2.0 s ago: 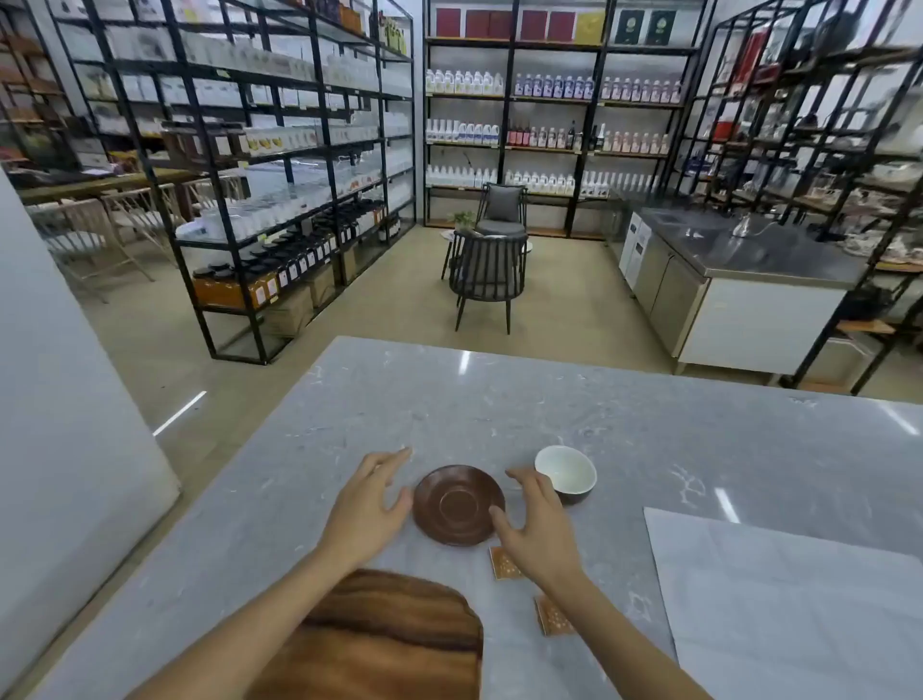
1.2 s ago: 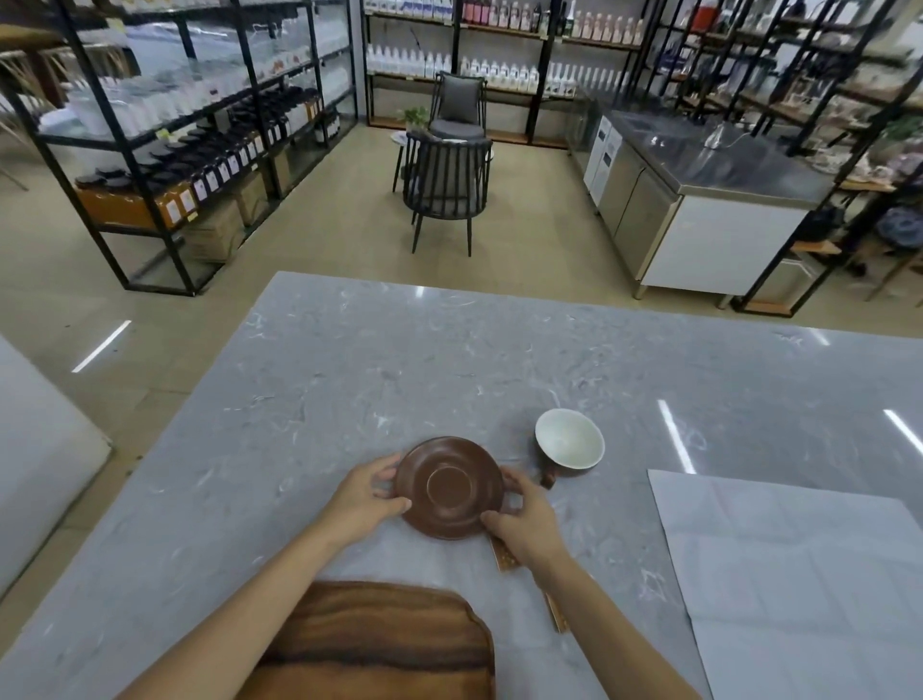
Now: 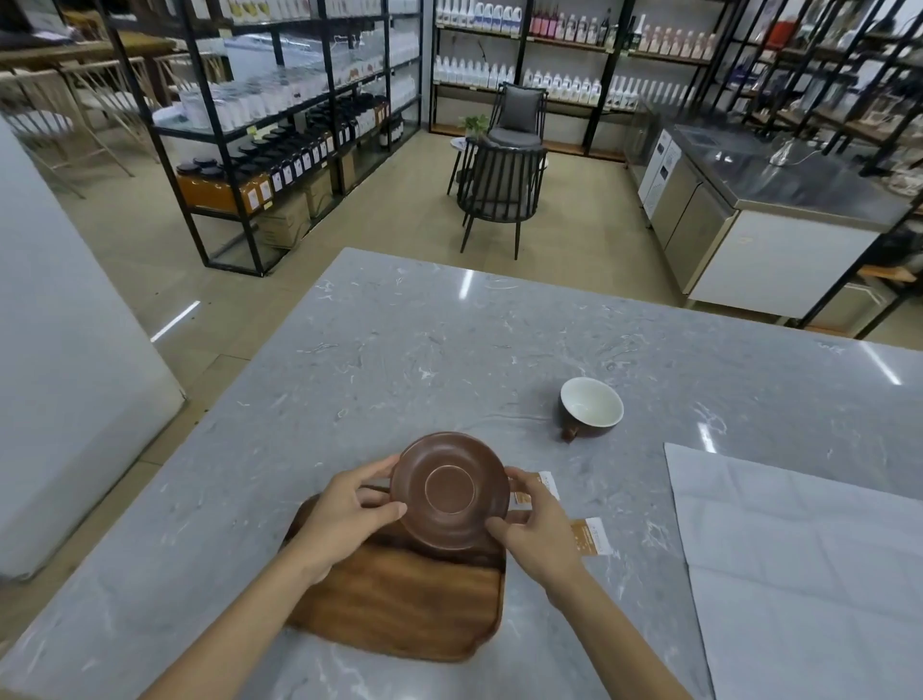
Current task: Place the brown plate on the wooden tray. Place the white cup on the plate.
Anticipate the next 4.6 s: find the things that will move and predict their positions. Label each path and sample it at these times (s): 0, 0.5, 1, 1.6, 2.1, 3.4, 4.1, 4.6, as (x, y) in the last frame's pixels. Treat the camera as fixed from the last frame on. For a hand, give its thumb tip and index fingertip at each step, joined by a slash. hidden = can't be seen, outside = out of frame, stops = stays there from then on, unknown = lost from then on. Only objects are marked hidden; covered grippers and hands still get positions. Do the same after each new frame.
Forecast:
brown saucer plate: (450, 491) (419, 548) (410, 555) (411, 555) (407, 555) (422, 556) stops
left hand: (405, 511)/(401, 453) (371, 579)/(362, 519) (378, 615)/(350, 537) (376, 615)/(348, 536) (375, 618)/(348, 537) (474, 418)/(480, 405) (569, 402)/(576, 377) (569, 399)/(578, 372)
right hand: (490, 527)/(499, 471) (464, 591)/(469, 523) (441, 607)/(470, 545) (427, 625)/(470, 547) (426, 623)/(470, 547) (581, 464)/(576, 461) (572, 423)/(552, 430) (563, 424)/(547, 419)

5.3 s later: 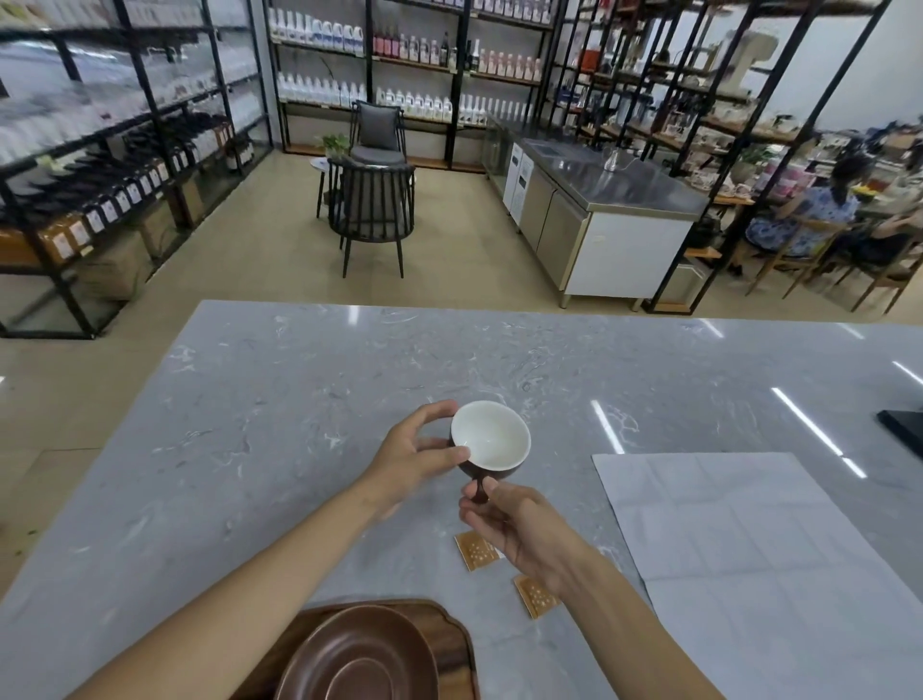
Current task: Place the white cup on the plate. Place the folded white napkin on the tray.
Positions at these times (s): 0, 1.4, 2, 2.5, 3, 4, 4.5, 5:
white and brown cup: (490, 439) (361, 696) outside outside outside outside (377, 691) (377, 691)
left hand: (473, 454)/(462, 408) outside/(319, 642) outside/(309, 664) outside/(309, 671) outside/(311, 672) outside/(311, 674) outside/(412, 636) outside
right hand: (480, 481)/(459, 492) outside outside outside/(393, 670) outside/(399, 657) outside/(396, 685) outside outside

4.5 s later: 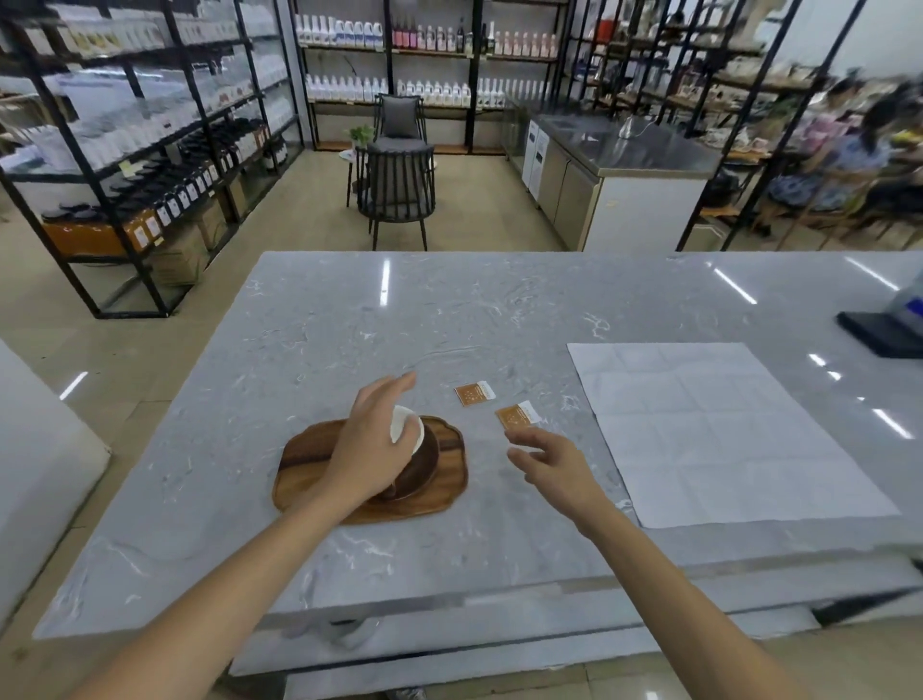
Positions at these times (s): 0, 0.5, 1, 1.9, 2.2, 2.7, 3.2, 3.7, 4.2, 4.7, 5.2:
white napkin: (702, 424) (702, 424) (702, 424) (701, 402) (746, 364) (811, 327) (709, 400) (681, 405) (706, 426) (689, 432) (694, 432)
left hand: (412, 416)/(413, 376) (600, 490)/(611, 478) (690, 513)/(685, 491) (667, 418)/(675, 418) (695, 324)/(706, 331) (744, 185)/(752, 199) (625, 277)/(633, 279) (592, 314)/(595, 311) (621, 398)/(639, 391) (630, 493)/(641, 486) (626, 495)/(635, 489)
right hand: (511, 451)/(505, 436) (659, 489)/(649, 478) (754, 499)/(754, 482) (876, 461)/(868, 460) outside outside (831, 274)/(834, 279) (790, 306)/(787, 309) (855, 381)/(849, 379) (851, 473)/(843, 467) (862, 473)/(856, 470)

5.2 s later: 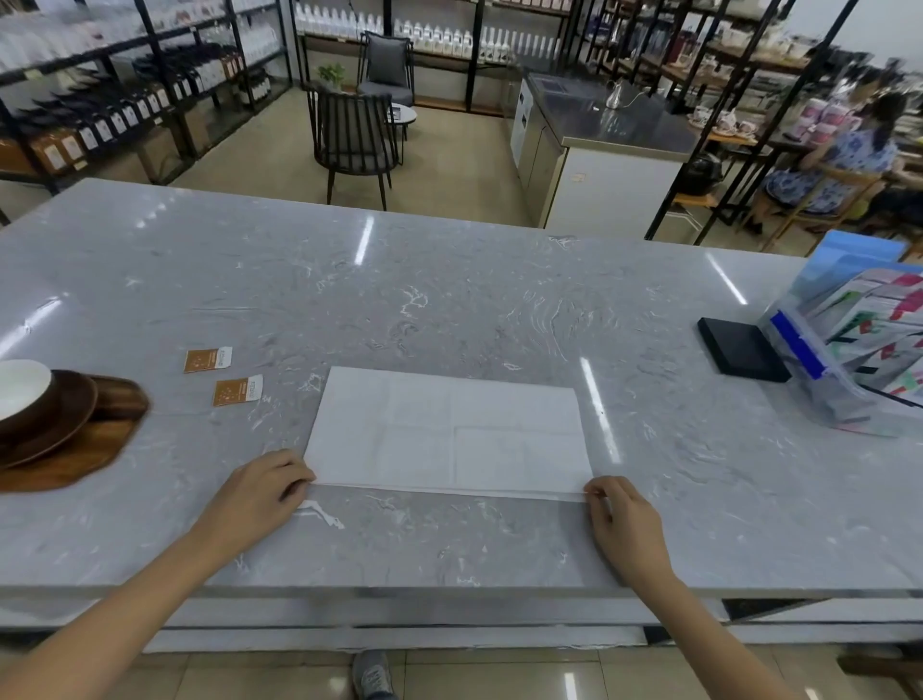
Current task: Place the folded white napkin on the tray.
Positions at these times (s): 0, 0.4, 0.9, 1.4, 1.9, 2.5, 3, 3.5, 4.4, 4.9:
white napkin: (453, 432) (453, 432) (453, 433) (454, 451) (454, 451) (454, 451) (454, 451) (472, 457) (420, 368) (405, 395)
left hand: (296, 494)/(307, 489) (292, 490)/(306, 484) (338, 458)/(329, 466) (416, 404)/(422, 369) (374, 396)/(360, 363) (377, 393)/(366, 368) (544, 399)/(556, 378) (564, 399)/(569, 394) (380, 252)/(384, 252) (330, 385)/(338, 382)
right hand: (598, 501)/(591, 497) (596, 512)/(592, 509) (568, 476)/(566, 475) (423, 410)/(423, 377) (528, 408)/(536, 382) (570, 438)/(579, 417) (582, 480)/(592, 472) (584, 483)/(597, 465) (494, 261)/(490, 266) (467, 397)/(463, 389)

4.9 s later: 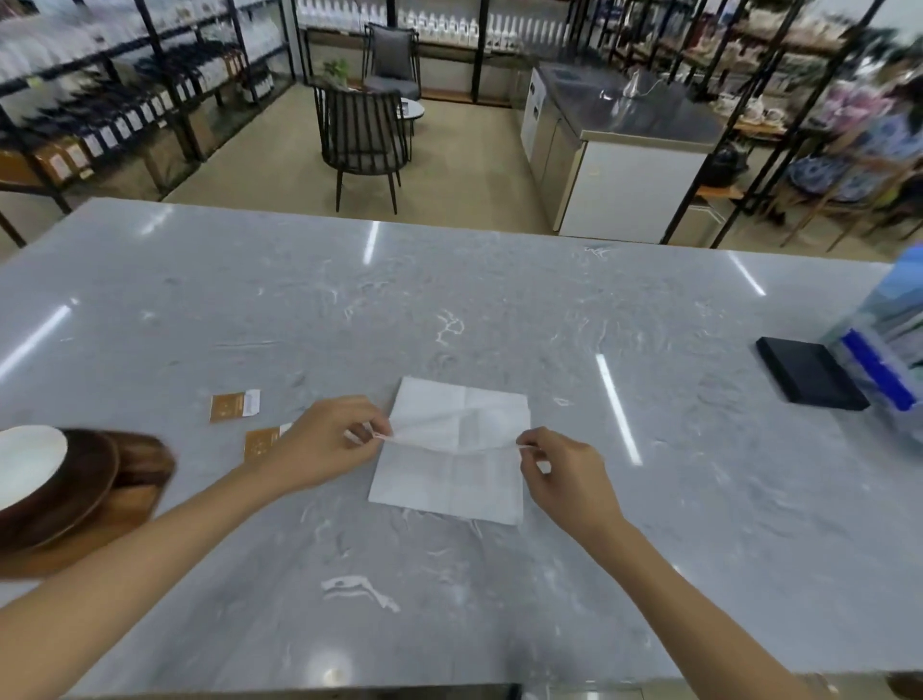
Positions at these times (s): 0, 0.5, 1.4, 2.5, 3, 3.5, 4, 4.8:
white napkin: (456, 447) (456, 450) (450, 461) (450, 461) (440, 498) (439, 502) (427, 508) (431, 501)
left hand: (376, 444)/(385, 441) (369, 503)/(378, 504) (428, 417)/(420, 379) (408, 489)/(395, 442) (397, 495)/(387, 493) (397, 447)/(396, 428) (359, 458)/(357, 449) (390, 431)/(390, 409)
right hand: (529, 454)/(524, 443) (526, 525)/(517, 515) (478, 412)/(486, 386) (509, 505)/(525, 471) (497, 558)/(521, 525) (498, 552)/(529, 512) (492, 554)/(521, 569) (500, 463)/(506, 439)

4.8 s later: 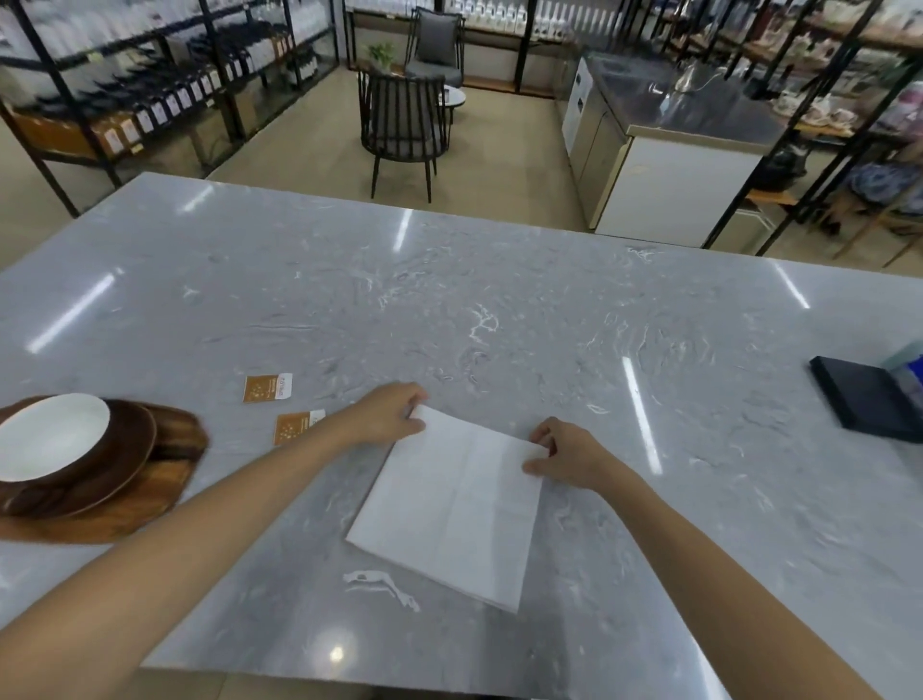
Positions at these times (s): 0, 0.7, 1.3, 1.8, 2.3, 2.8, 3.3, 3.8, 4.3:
white napkin: (456, 501) (460, 473) (455, 504) (452, 509) (450, 503) (450, 503) (453, 517) (451, 510) (448, 510)
left hand: (419, 427)/(420, 404) (418, 399)/(418, 396) (379, 512)/(388, 500) (410, 480)/(405, 486) (441, 489)/(433, 439) (409, 493)/(384, 449) (440, 456)/(462, 424) (422, 463)/(403, 413) (411, 468)/(406, 446)
right hand: (528, 469)/(536, 444) (536, 437)/(542, 431) (519, 552)/(516, 536) (500, 522)/(503, 519) (459, 498)/(473, 456) (489, 514)/(516, 470) (477, 612)/(481, 564) (481, 482)/(497, 459) (454, 441)/(473, 439)

